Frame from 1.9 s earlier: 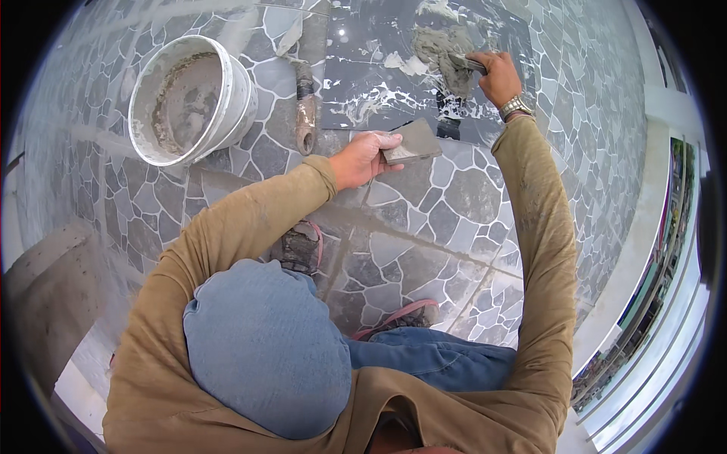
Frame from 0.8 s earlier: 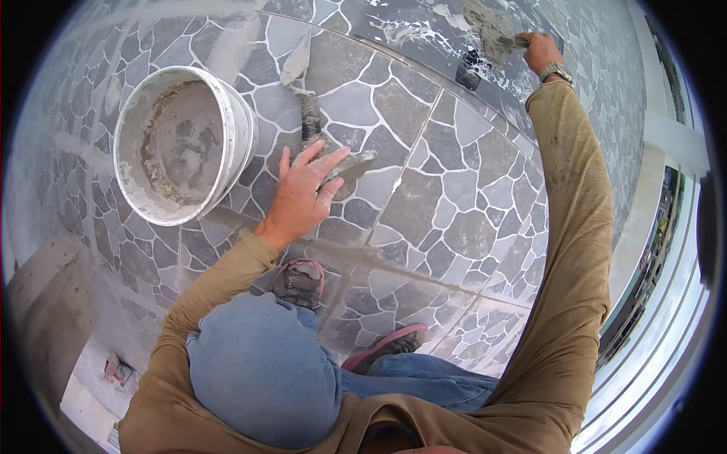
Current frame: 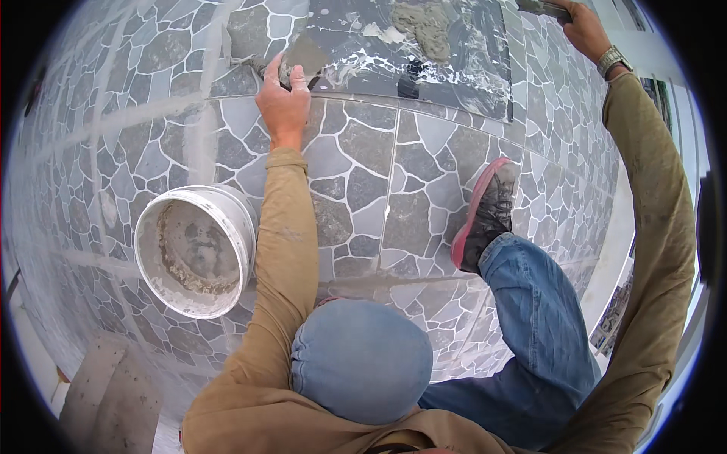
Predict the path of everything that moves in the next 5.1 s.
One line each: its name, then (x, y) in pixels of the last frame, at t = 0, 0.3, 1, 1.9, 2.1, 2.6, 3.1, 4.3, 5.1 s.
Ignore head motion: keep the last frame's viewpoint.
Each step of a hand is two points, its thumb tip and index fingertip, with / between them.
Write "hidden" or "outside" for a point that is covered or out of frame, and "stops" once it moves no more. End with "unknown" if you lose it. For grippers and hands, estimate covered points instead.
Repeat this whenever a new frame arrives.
small mortar-coated scraper blade: (303, 57) (276, 10) (440, 108) (415, 52) (394, 61) (411, 50) outside outside (408, 27)
wide scraper with dark grip: (541, 8) (483, 1) (451, 15) outside outside outside outside outside outside
pointed trowel with wooden handle: (257, 68) (259, 50) (284, 8) stops
dark tile mortar board: (409, 51) (409, 51) (409, 51) outside outside stops
left hand: (299, 67)/(280, 55) (267, 10)/(257, 6) (423, 101)/(431, 100) (409, 52)/(389, 44) (383, 60)/(375, 58) (392, 51)/(395, 48) outside outside (386, 32)/(392, 25)
right hand: (570, 26)/(547, 7) (506, 12)/outside (472, 18)/(448, 10) outside outside outside outside outside outside

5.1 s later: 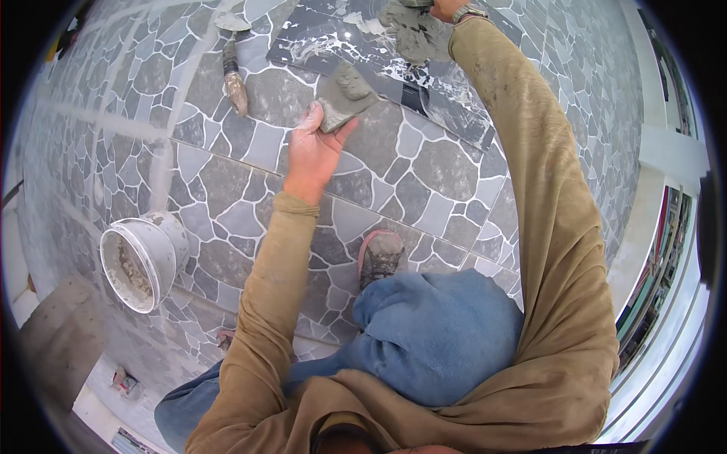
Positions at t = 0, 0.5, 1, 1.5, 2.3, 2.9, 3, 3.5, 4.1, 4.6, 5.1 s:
small mortar-coated scraper blade: (344, 98) (365, 100) (415, 33) (356, 33) (370, 87) (402, 52) (402, 44) (405, 55) (384, 40) (383, 50) (394, 56)
wide scraper with dark grip: (416, 3) (459, 54) (463, 33) (468, 47) (449, 47) (468, 49) (490, 43) (474, 15) (477, 49) (457, 58) (482, 29)
left hand: (314, 104)/(328, 93) (338, 99)/(356, 90) (386, 26)/(405, 23) (320, 30)/(345, 22) (337, 82)/(363, 78) (371, 46)/(392, 38) (364, 35)/(389, 29) (371, 51)/(403, 46) (345, 30)/(357, 25) (363, 48)/(366, 33) (356, 48)/(377, 45)
right hand: (428, 9)/(419, 3) (479, 57)/(459, 40) (472, 46)/(463, 21) (486, 56)/(470, 36) (456, 68)/(455, 42) (497, 73)/(475, 44) (501, 67)/(493, 38) (491, 40)/(492, 28) (505, 50)/(496, 50) (483, 47)/(478, 53) (487, 46)/(487, 32)

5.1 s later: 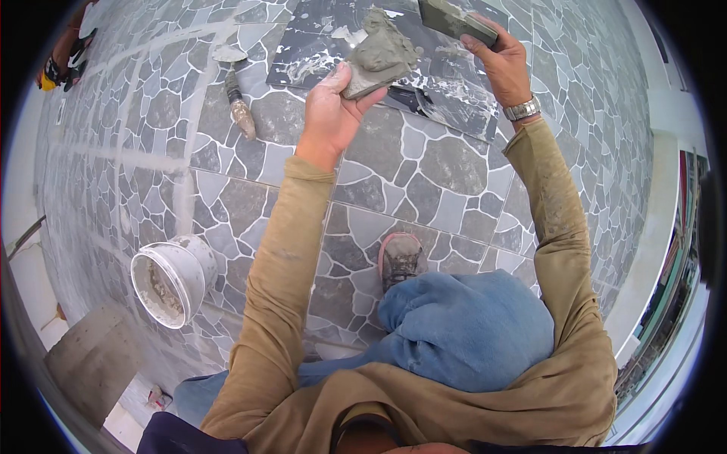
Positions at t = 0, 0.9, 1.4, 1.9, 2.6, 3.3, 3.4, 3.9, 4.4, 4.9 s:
small mortar-coated scraper blade: (377, 65) (323, 83) (298, 73) outside hidden hidden hidden (654, 288) (694, 226) (680, 222)
wide scraper with dark grip: (456, 20) (433, 50) (457, 35) (484, 66) hidden hidden (697, 277) (638, 347) (642, 317) (635, 410)
left hand: (340, 64)/(361, 57) (293, 85)/(320, 75) (264, 79)/(290, 68) outside unknown
right hand: (465, 37)/(462, 23) (451, 56)/(428, 35) (474, 44)/(458, 31) (494, 77)/(480, 58) unknown

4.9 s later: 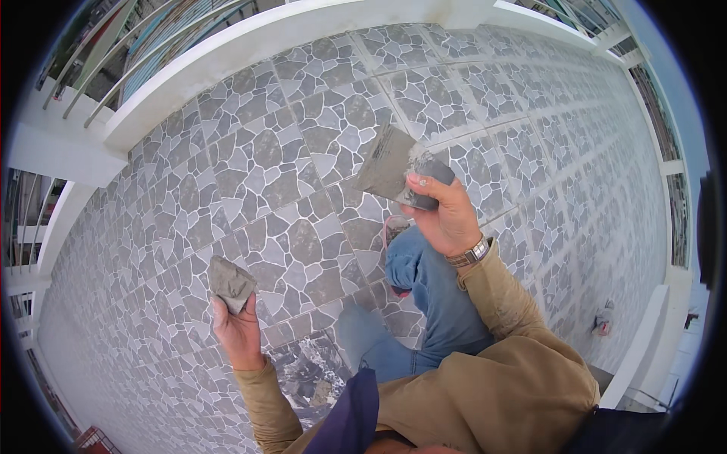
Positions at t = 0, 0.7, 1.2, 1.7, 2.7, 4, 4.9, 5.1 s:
small mortar-coated scraper blade: (232, 284) outside outside outside (410, 16) (419, 18) (400, 35) (401, 33)
wide scraper with dark grip: (403, 169) (382, 29) (464, 15) (473, 23) (456, 41) (437, 14) (443, 23) (442, 23)
left hand: (213, 301)/(218, 280) outside outside outside (403, 7)/(409, 13) (416, 9)/(419, 17) (392, 27)/(397, 33) (395, 26)/(400, 31)
right hand: (418, 173)/(417, 156) (381, 35)/(388, 31) (468, 14)/(471, 17) (475, 19)/(480, 27) (460, 40)/(460, 45) (443, 21)/(438, 11) (442, 22)/(445, 23) (441, 23)/(444, 24)

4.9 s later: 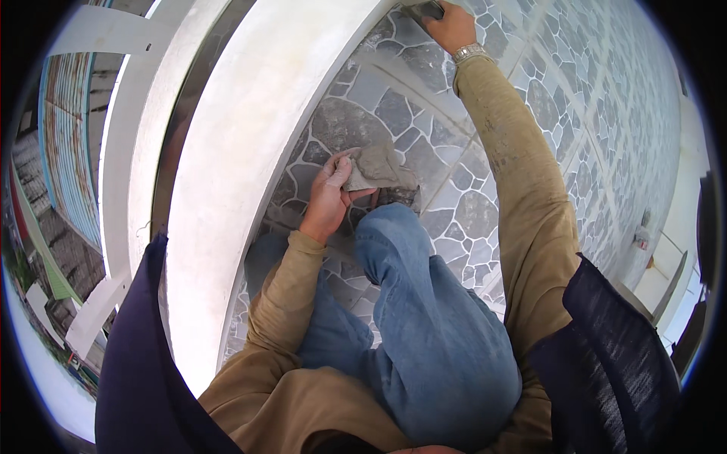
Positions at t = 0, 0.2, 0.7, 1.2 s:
small mortar-coated scraper blade: (375, 168) (373, 157) stops
wide scraper with dark grip: (423, 10) (416, 6) (412, 10) (386, 34)
left hand: (343, 157)/(360, 150) (346, 146)/(358, 136) stops
right hand: (422, 11)/(426, 7) (416, 9)/(421, 6) (414, 6)/(415, 2) (391, 42)/(389, 27)

